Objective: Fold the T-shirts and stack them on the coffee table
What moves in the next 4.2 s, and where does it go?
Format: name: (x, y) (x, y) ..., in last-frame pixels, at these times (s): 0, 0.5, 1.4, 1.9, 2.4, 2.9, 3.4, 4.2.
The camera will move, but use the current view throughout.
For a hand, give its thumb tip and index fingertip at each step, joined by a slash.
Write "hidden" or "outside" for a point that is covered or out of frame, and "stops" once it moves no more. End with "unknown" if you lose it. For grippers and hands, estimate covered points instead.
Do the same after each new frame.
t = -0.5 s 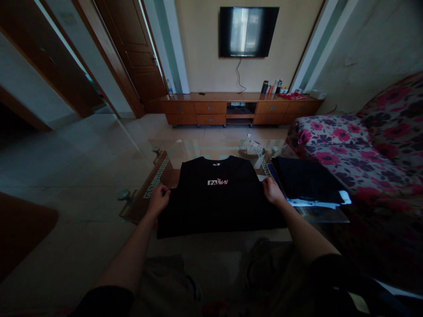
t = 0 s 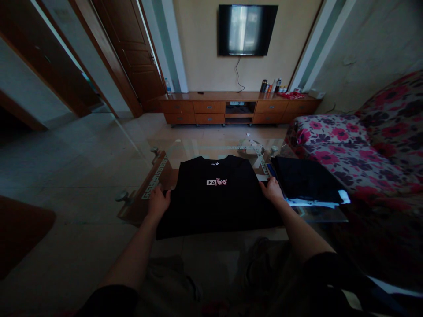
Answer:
black T-shirt with chest logo: (218, 197) (218, 191) (216, 191) (216, 191) (214, 187) stops
left hand: (169, 191)/(164, 190) (168, 191)/(167, 186) (190, 197)/(190, 186) (183, 195)/(178, 185) (205, 198)/(205, 188) (196, 203)/(188, 189) (181, 200)/(170, 191) (190, 199)/(185, 187)
right hand: (262, 183)/(268, 179) (266, 182)/(268, 179) (223, 195)/(224, 184) (250, 187)/(256, 178) (212, 197)/(214, 185) (229, 202)/(236, 189) (252, 199)/(262, 189) (240, 196)/(246, 184)

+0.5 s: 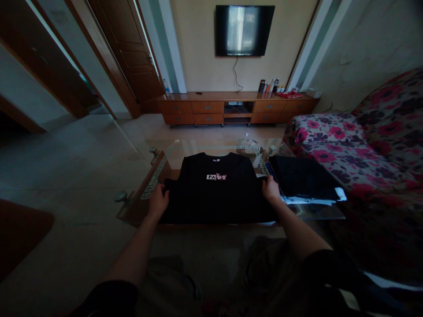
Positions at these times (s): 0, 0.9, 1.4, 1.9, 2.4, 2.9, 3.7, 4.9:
left hand: (168, 191)/(166, 186) (190, 196)/(189, 185) (182, 194)/(177, 185) (204, 197)/(204, 188) (195, 202)/(187, 189) (180, 200)/(170, 191) (189, 198)/(184, 187) unknown
right hand: (265, 181)/(266, 178) (222, 194)/(223, 183) (249, 186)/(254, 177) (211, 196)/(213, 184) (227, 201)/(235, 188) (251, 198)/(260, 187) (238, 195)/(244, 183) (244, 164)/(247, 161)

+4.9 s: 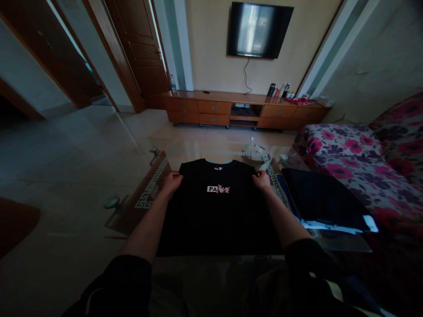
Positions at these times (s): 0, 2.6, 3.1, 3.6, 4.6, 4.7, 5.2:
black T-shirt with chest logo: (218, 208) (219, 226) (220, 230) (221, 232) (221, 230) (221, 230) (221, 226)
right hand: (254, 175)/(257, 172) (272, 211)/(272, 215) (271, 224)/(278, 226) (275, 224)/(281, 226) (274, 234)/(286, 236) (274, 236)/(286, 237) (277, 234)/(290, 236)

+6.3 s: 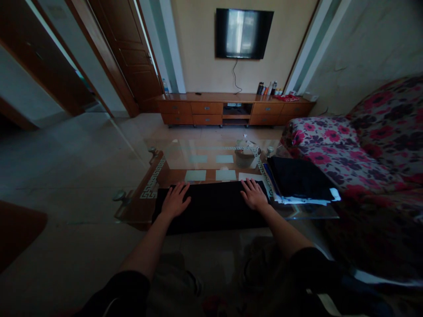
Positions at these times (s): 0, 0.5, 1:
left hand: (189, 197)/(190, 185) (195, 188)/(196, 181) (212, 193)/(214, 181)
right hand: (243, 192)/(243, 181) (240, 186)/(246, 178) (217, 190)/(220, 180)

